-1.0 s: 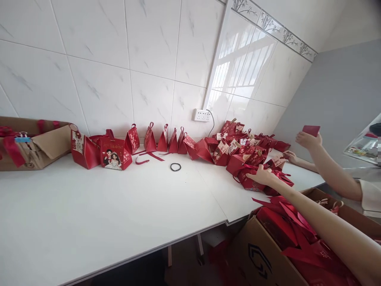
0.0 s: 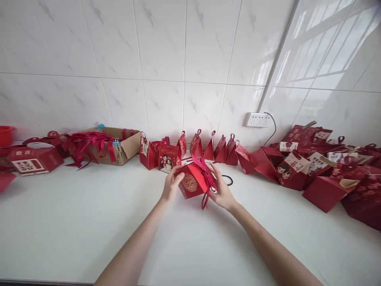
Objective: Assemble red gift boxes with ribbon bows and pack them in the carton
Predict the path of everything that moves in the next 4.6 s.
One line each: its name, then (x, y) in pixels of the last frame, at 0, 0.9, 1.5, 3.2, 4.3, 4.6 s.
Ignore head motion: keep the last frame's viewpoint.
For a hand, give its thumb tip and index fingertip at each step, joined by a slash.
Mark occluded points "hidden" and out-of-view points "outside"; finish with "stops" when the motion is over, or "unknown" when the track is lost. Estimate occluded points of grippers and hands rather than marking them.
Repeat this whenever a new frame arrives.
red gift box with ribbon bow: (195, 180) (202, 184) (203, 186) (202, 189) (201, 184) (201, 184)
left hand: (184, 173)/(185, 169) (192, 179)/(193, 170) (202, 191)/(195, 170) (194, 178)/(190, 179) (190, 177)/(187, 176) (189, 176)/(189, 174)
right hand: (205, 190)/(207, 165) (219, 178)/(215, 187) (216, 176)/(218, 184) (214, 187)/(216, 194) (209, 198)/(214, 167) (210, 197)/(213, 167)

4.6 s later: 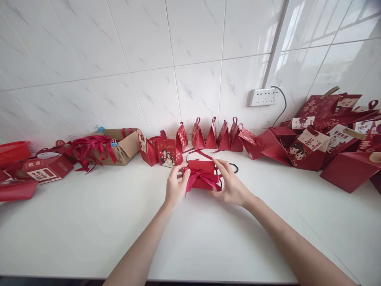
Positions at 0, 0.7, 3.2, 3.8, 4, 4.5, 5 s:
red gift box with ribbon bow: (201, 176) (201, 174) (194, 179) (201, 176) stops
left hand: (187, 170)/(188, 167) (203, 185)/(207, 187) (190, 173)/(188, 177) (202, 184)/(202, 187) (202, 185)/(203, 188) (201, 185)/(201, 188) (197, 182)/(196, 186)

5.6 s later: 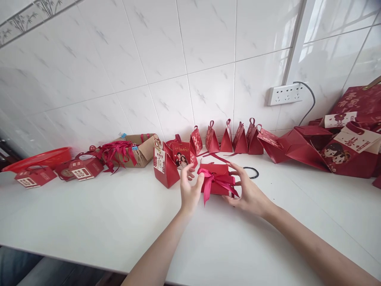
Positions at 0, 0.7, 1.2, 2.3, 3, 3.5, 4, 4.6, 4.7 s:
red gift box with ribbon bow: (215, 180) (218, 182) (209, 200) hidden hidden hidden hidden hidden hidden
left hand: (201, 173)/(195, 168) (219, 192)/(220, 191) (215, 220)/(218, 218) unknown
right hand: (227, 194)/(227, 163) (225, 195)/(229, 166) (221, 216)/(228, 177) unknown

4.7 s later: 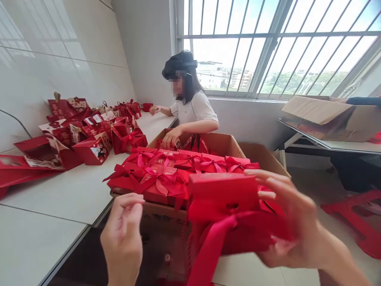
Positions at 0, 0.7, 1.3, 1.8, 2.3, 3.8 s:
red gift box with ribbon bow: (229, 216) (241, 136) (241, 135) (240, 140) (235, 138) (228, 150)
left hand: (137, 202)/(144, 204) (183, 192)/(191, 182) (234, 160)/(225, 150) (231, 169)/(226, 158) (231, 172)/(227, 161) (241, 165)/(230, 159)
right hand: (247, 232)/(268, 179) (247, 141)/(261, 121) (245, 140)/(258, 126) (245, 144)/(256, 131) (238, 143)/(249, 131) (232, 155)/(239, 141)

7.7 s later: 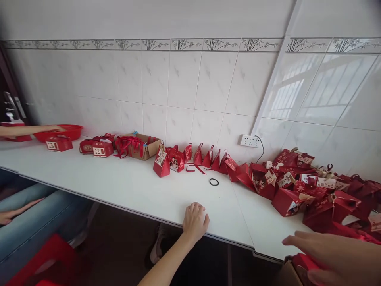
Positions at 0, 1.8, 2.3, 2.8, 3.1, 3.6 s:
red gift box with cartoon wedding couple: (289, 203) hidden (199, 180) (198, 187) (202, 191) (202, 192)
left hand: (205, 214)/(206, 212) (210, 207)/(211, 206) (198, 170)/(197, 167) (197, 179)/(198, 178) (200, 181)/(203, 179) (205, 177)/(198, 181)

